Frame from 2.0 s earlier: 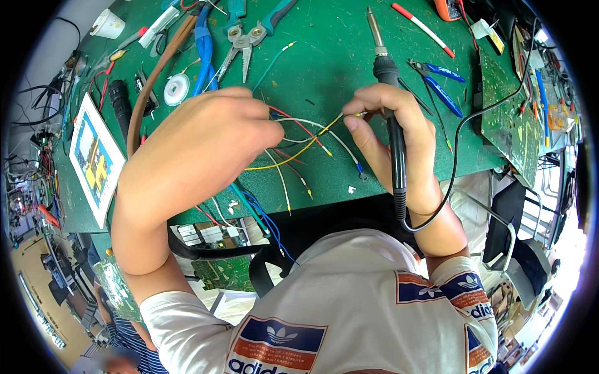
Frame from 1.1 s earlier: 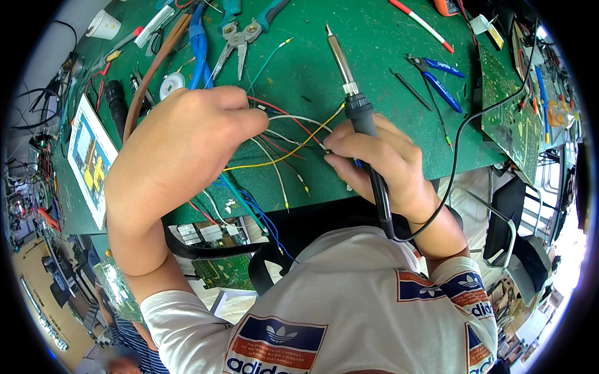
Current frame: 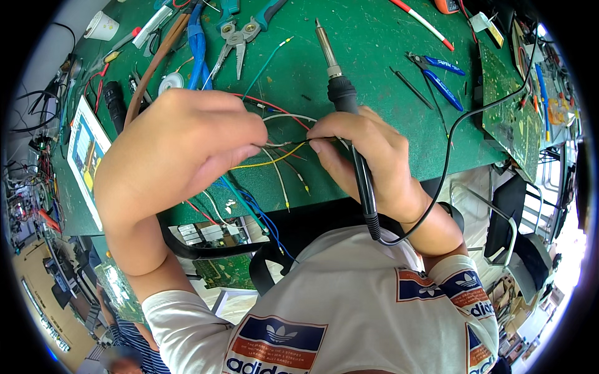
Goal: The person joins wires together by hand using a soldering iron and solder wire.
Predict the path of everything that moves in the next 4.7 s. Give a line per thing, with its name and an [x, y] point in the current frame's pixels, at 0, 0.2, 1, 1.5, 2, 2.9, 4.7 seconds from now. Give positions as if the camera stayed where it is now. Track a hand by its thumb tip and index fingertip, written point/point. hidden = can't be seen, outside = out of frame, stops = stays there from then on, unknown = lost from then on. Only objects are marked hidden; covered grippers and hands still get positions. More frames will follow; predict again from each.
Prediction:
black soldering iron: [345, 103] [340, 105] [400, 80] [394, 85] [422, 92] [419, 120] [430, 103]
multicolored wire harness: [273, 150] [265, 147] [245, 142] [227, 140] [267, 140] [276, 140] [270, 136]
thin silver solder wire: hidden hidden hidden [214, 69] [222, 72] [233, 77] hidden
left hand: [242, 151]/[246, 138] [245, 127]/[247, 114] [234, 84]/[230, 79] [200, 80]/[199, 87] [260, 108]/[249, 110] [260, 124]/[259, 115] [256, 110]/[258, 102]
right hand: [321, 140]/[321, 128] [317, 145]/[317, 134] [344, 127]/[369, 95] [347, 128]/[368, 99] [386, 123]/[398, 99] [452, 179]/[429, 119] [414, 134]/[429, 107]

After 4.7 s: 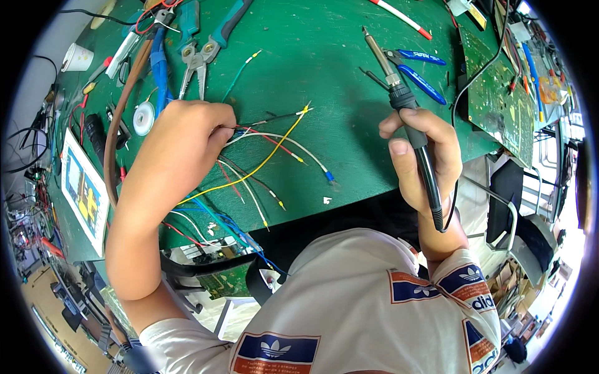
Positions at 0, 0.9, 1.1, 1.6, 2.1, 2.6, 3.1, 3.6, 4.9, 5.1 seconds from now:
black soldering iron: [404, 105] [430, 42] [434, 39] [354, 78] [355, 63] [350, 63] [352, 63] [354, 58] [336, 106] [353, 95]
blue-handled flush cutters: [409, 65] [402, 60] [401, 57] [323, 106] [319, 103] [318, 101] [318, 102] [322, 104] [346, 84] [336, 92]
multicolored wire harness: [241, 157] [241, 154] [238, 152] [237, 154] [236, 153] [236, 152] [246, 152] [253, 154] [246, 149] [242, 149]
thin silver solder wire: hidden hidden hidden hidden hidden hidden hidden [194, 99] [188, 90] [183, 86]
black heat-shrink tube: [377, 80] [377, 80] [377, 80] [406, 88] [390, 62] [392, 62] [392, 62] [396, 61] [391, 67] [391, 67]
left hand: [225, 133]/[226, 125] [223, 135]/[224, 128] [223, 133]/[222, 125] [224, 129]/[224, 125] [225, 132]/[225, 128] [227, 136]/[224, 128] [229, 149]/[225, 127] [239, 158]/[232, 139] [236, 124]/[243, 104] [229, 116]/[235, 92]
right hand: [389, 140]/[403, 110] [415, 78]/[418, 57] [413, 74]/[420, 56] [346, 122]/[345, 109] [339, 120]/[339, 97] [339, 119]/[339, 92] [341, 121]/[339, 90] [347, 119]/[341, 88] [323, 163]/[322, 140] [327, 152]/[332, 129]

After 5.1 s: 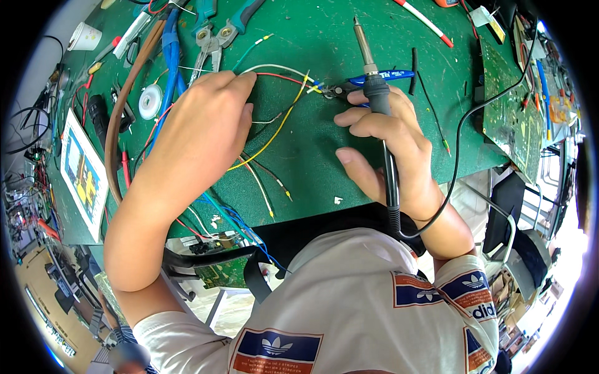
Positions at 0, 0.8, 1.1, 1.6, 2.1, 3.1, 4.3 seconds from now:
black soldering iron: [377, 95] [369, 140] [401, 136] [423, 134] [406, 140] [396, 97] [364, 147]
multicolored wire harness: [256, 140] [230, 147] [258, 148] [238, 117] [231, 145] [232, 137] [229, 160]
thin silver solder wire: [197, 69] [184, 50] [238, 95] [258, 107] [207, 58] [340, 173] [196, 121]
left hand: [244, 105]/[252, 80] [180, 71]/[207, 35] [239, 145]/[240, 133] [265, 188]/[257, 156] [190, 89]/[221, 50] [284, 216]/[314, 204] [199, 135]/[192, 130]
right hand: [345, 151]/[353, 128] [430, 178]/[381, 132] [428, 177]/[414, 137] [447, 179]/[438, 136] [427, 162]/[425, 134] [354, 166]/[392, 127] [367, 169]/[379, 139]

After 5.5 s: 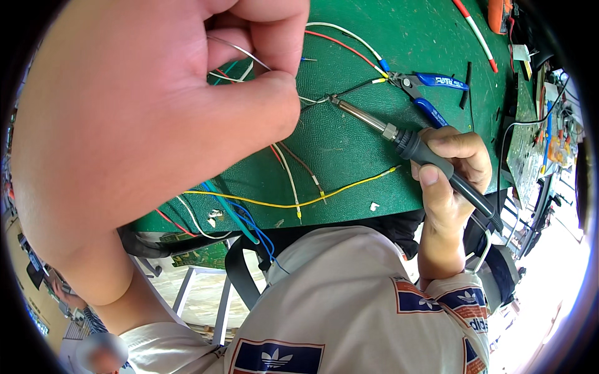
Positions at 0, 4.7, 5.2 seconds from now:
thin silver solder wire: [257, 60] hidden [274, 57]

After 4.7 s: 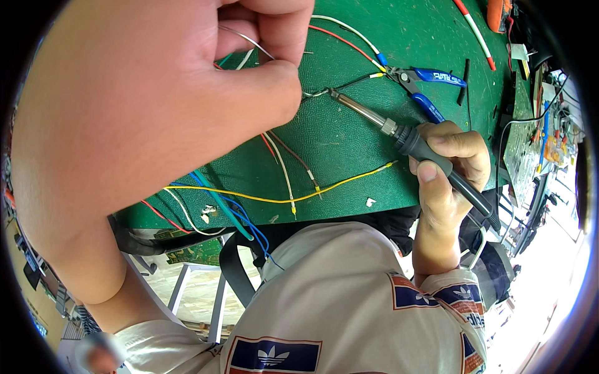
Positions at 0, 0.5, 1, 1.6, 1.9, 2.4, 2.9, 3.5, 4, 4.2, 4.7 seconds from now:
thin silver solder wire: hidden [259, 51] [265, 50] [271, 50] [274, 50] [276, 51] [273, 48] [268, 48] [267, 50] stops

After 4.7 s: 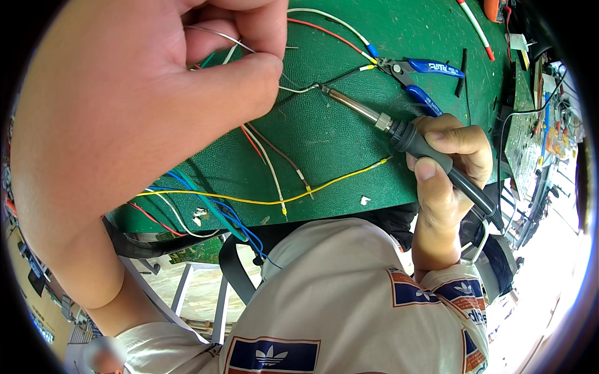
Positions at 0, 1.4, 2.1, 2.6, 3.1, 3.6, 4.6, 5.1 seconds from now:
left hand: [244, 74]/[234, 72] [256, 73]/[242, 73] [251, 73]/[241, 72] [262, 73]/[252, 72] [244, 72]/[234, 71] [240, 72]/[233, 67] [259, 72]/[253, 68] [266, 70]/[261, 66]

